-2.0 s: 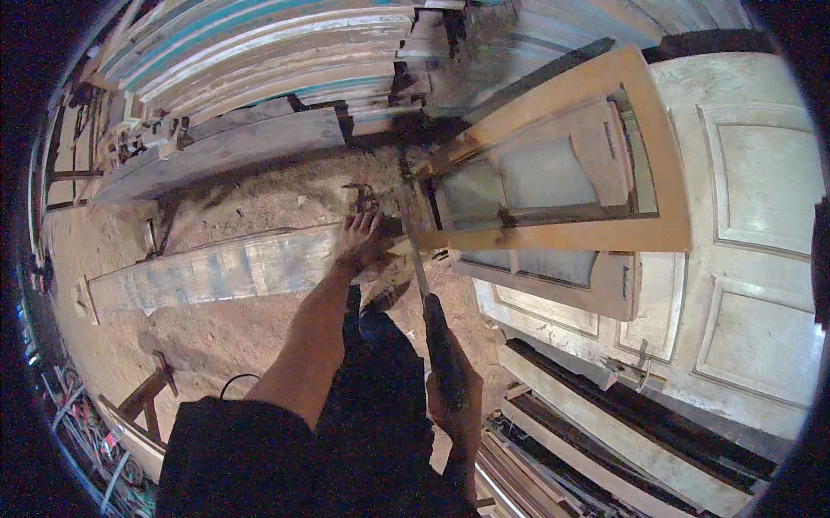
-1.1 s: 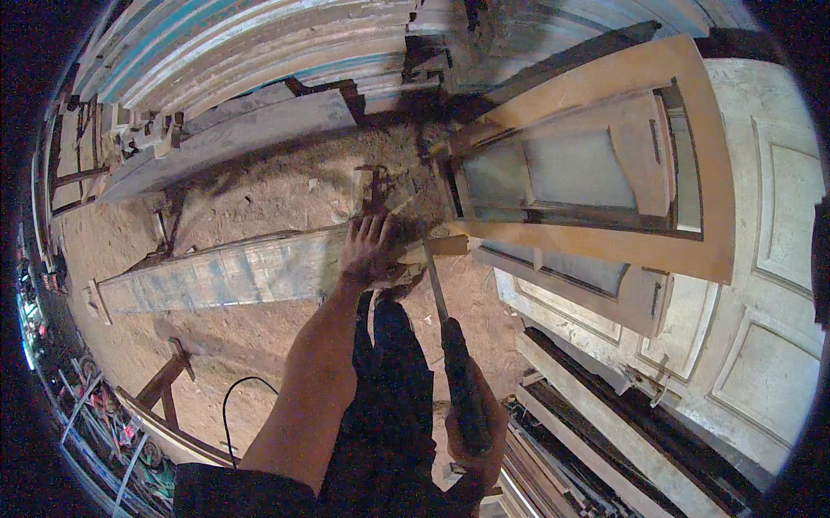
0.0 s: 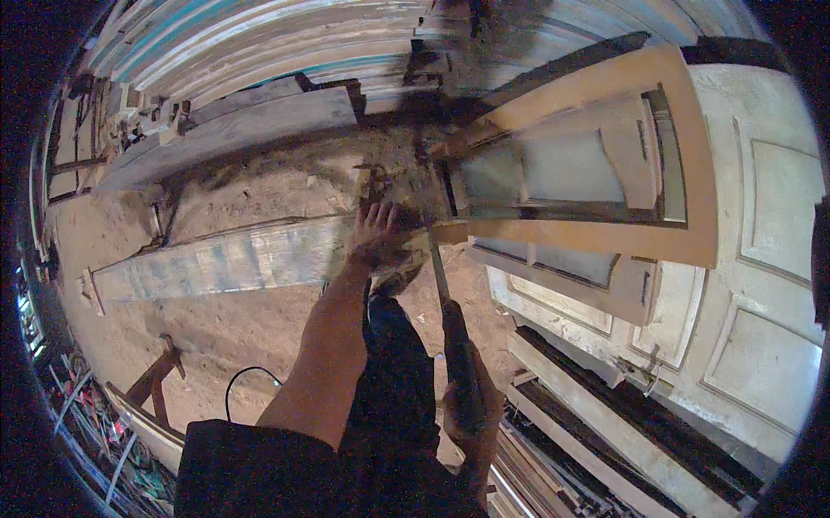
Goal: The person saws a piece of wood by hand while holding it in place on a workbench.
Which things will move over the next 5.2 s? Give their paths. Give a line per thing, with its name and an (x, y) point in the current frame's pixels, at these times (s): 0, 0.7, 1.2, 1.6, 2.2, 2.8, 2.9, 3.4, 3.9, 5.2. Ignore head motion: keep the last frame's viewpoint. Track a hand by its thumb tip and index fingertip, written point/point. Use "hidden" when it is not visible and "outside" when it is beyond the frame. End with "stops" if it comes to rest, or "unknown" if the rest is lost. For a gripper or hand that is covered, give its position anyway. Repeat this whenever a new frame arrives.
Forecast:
hand saw with dark handle: (451, 312) (450, 314) (454, 327) (453, 338) (441, 285) (450, 310) (447, 296) (440, 250) (445, 270) (454, 290)
right hand: (450, 388)/(468, 346) (448, 390)/(466, 343) (454, 403)/(473, 354) (459, 406)/(476, 358) (431, 359)/(458, 314) (438, 382)/(461, 332) (440, 368)/(462, 321) (437, 326)/(453, 289) (443, 345)/(458, 310) (449, 348)/(461, 304)

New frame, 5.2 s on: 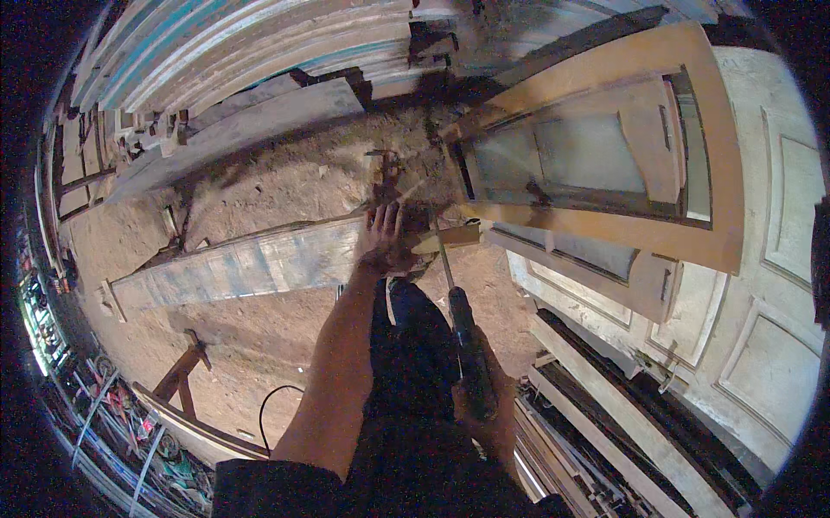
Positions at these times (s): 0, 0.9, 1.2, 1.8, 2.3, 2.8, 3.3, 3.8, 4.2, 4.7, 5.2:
hand saw with dark handle: (458, 298) (445, 258) (441, 289) (439, 294) (451, 304) (459, 307) (462, 313) (456, 294) (444, 256) (457, 288) (461, 332)
left hand: (413, 254)/(399, 202) (403, 250)/(395, 201) (398, 246)/(390, 199) (380, 230)/(378, 194) (390, 244)/(382, 194) (407, 254)/(394, 202) (412, 255)/(396, 203) (409, 256)/(397, 203) (418, 251)/(404, 204) (415, 242)/(399, 199) (418, 246)/(400, 198)
right hand: (453, 358)/(466, 312) (437, 349)/(467, 294) (426, 361)/(466, 301) (422, 375)/(469, 316) (433, 380)/(466, 319) (455, 362)/(470, 314) (456, 358)/(467, 316) (459, 368)/(471, 328) (451, 340)/(462, 302) (461, 359)/(472, 323) (457, 390)/(472, 352)

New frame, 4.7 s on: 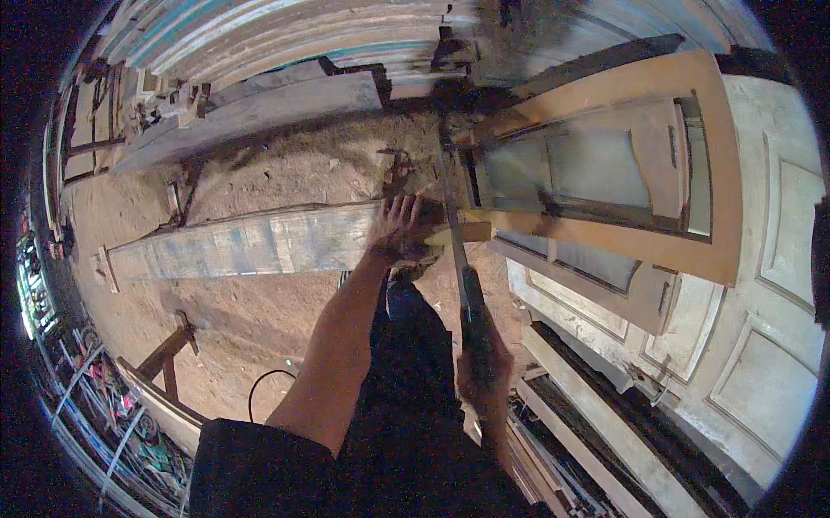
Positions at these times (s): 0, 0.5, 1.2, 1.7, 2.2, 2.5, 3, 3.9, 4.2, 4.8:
hand saw with dark handle: (469, 278) (469, 323) (463, 299) (466, 309) (463, 351) (465, 309) (480, 359) (465, 281) (455, 313) (471, 375)
left hand: (425, 235)/(414, 192) (426, 241)/(414, 191) (418, 236)/(409, 185) (401, 224)/(402, 184) (420, 239)/(420, 192) (415, 237)/(412, 183) (429, 244)/(422, 191) (418, 238)/(409, 187) (411, 231)/(409, 188) (406, 230)/(408, 191)
right hand: (467, 350)/(481, 314) (461, 381)/(479, 343) (451, 383)/(472, 341) (444, 376)/(476, 332) (449, 408)/(481, 362) (452, 377)/(473, 330) (467, 405)/(491, 362) (454, 393)/(486, 351) (449, 401)/(476, 359) (446, 440)/(493, 395)

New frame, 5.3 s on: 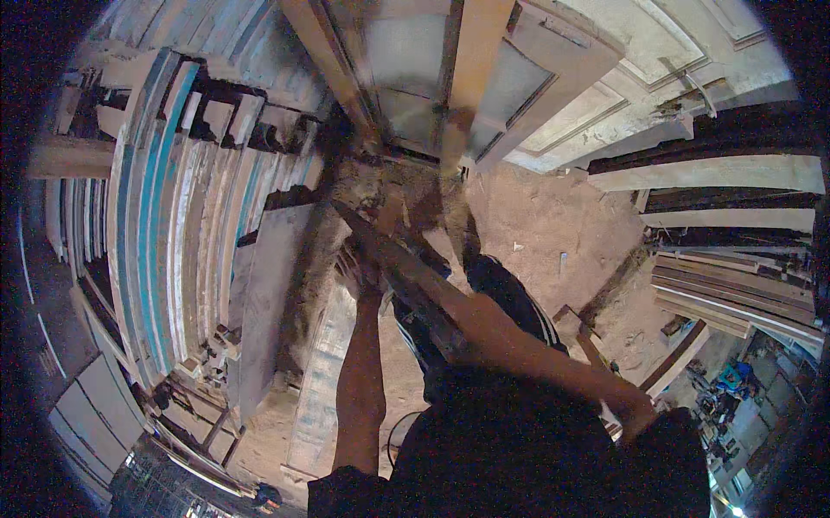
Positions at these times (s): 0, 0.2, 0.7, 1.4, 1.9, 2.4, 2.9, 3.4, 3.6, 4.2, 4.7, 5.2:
hand saw with dark handle: (405, 275) (458, 313) (404, 279) (400, 268) (414, 284) (415, 276) (377, 256) (441, 273) (382, 258) (371, 259) (425, 284) (370, 266)
left hand: (370, 262)/(339, 245) (373, 260)/(338, 242) (367, 257)/(338, 241) (377, 261)/(341, 243) (381, 257)/(343, 239) (398, 248)/(352, 232) (403, 251)/(359, 238) (406, 243)/(359, 233) (398, 251)/(355, 238) stops
right hand: (457, 356)/(430, 296) (487, 381)/(465, 321) (457, 365)/(440, 300) (456, 347)/(438, 286) (447, 343)/(431, 291) (457, 319)/(437, 283) (433, 302)/(412, 269) (443, 298)/(423, 267) (446, 301)/(420, 271) (445, 311)/(413, 279) (452, 322)/(421, 281) (440, 321)/(411, 286)

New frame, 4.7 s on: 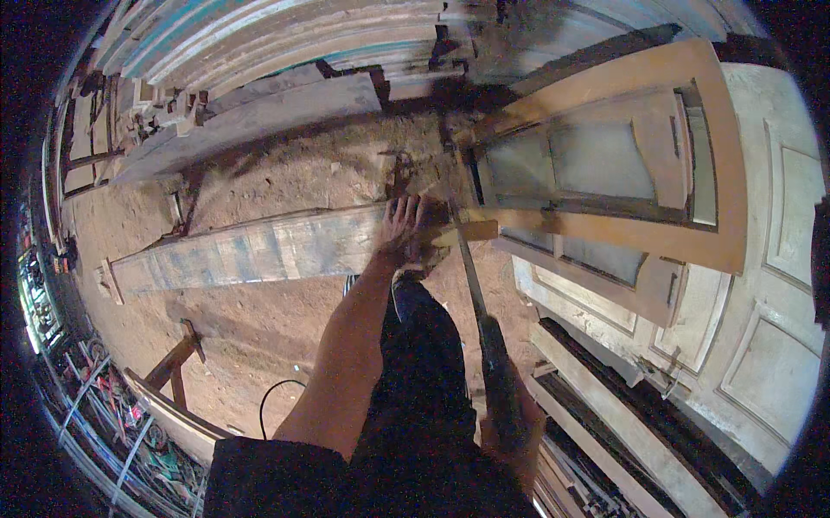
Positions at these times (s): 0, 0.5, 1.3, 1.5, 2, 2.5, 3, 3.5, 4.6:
hand saw with dark handle: (489, 326) (481, 274) (477, 282) (485, 282) (481, 284) (500, 334) (477, 278) (466, 228) (471, 264)
right hand: (477, 369)/(490, 322) (485, 367)/(498, 326) (476, 363)/(490, 320) (480, 362)/(494, 322) (476, 340)/(488, 301) (488, 370)/(498, 329) (478, 332)/(487, 290) (467, 321)/(481, 283) (469, 337)/(486, 294)

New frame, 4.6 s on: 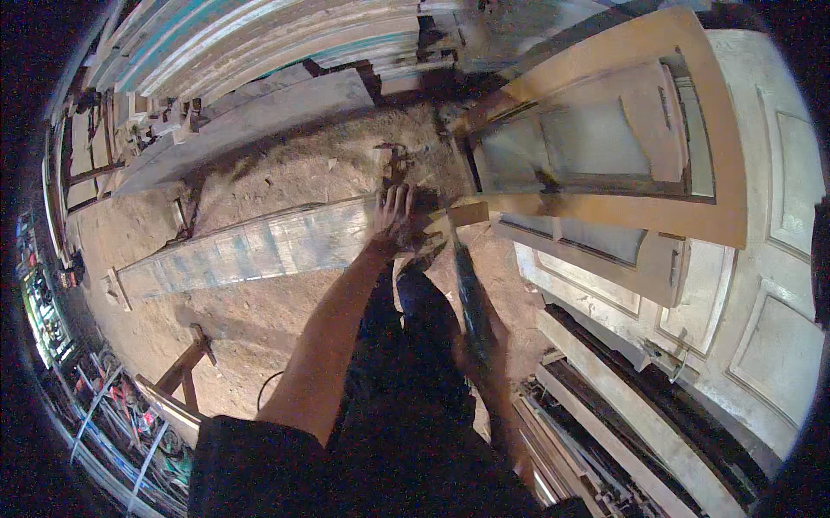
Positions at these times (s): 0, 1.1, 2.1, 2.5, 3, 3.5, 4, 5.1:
hand saw with dark handle: (462, 255) (456, 249) (492, 325) (491, 314) (459, 245) (483, 305) (462, 232) (470, 283)
left hand: (421, 232)/(411, 183) (426, 232)/(417, 186) (430, 232)/(420, 190) (435, 236)/(429, 190) (424, 229)/(410, 181) stops
right hand: (461, 329)/(478, 285) (458, 327)/(475, 286) (485, 397)/(503, 352) (478, 338)/(491, 308) (466, 328)/(475, 297) (462, 361)/(489, 324) (456, 311)/(472, 276) (469, 328)/(491, 294)

